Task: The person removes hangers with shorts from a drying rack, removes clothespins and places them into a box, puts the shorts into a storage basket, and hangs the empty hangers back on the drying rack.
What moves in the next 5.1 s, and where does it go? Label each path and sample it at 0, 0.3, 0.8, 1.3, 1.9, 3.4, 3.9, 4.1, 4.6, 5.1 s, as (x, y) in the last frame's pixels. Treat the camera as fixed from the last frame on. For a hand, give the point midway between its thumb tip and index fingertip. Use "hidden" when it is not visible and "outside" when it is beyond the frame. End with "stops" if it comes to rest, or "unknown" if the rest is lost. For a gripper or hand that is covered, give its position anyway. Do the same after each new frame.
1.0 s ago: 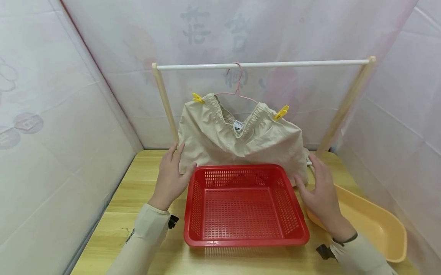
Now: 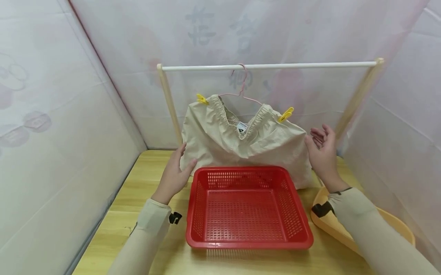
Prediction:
beige shorts: (245, 145) (245, 145) (242, 144) (239, 143) (239, 143) (237, 144) stops
left hand: (197, 151) (199, 152) (203, 152) (199, 152) (198, 153) (194, 157) (193, 161) stops
right hand: (324, 129) (320, 122) (295, 122) (293, 125) (293, 127) (290, 122) stops

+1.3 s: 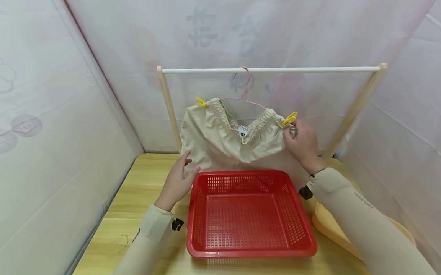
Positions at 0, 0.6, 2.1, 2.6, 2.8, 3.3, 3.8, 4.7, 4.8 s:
left hand: (201, 159) (199, 159) (194, 163) (194, 167) (193, 167) (192, 169) (191, 167) (190, 160) (189, 159)

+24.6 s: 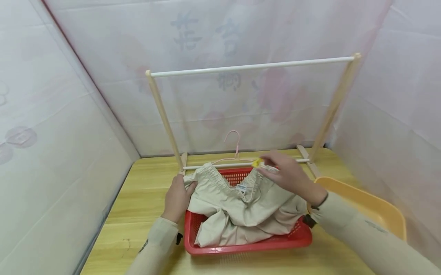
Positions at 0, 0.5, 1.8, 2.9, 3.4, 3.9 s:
yellow clothespin: (257, 163) (290, 162) (281, 169) (339, 203) stops
right hand: (266, 167) (300, 168) (290, 175) (345, 176) (286, 171) (286, 172)

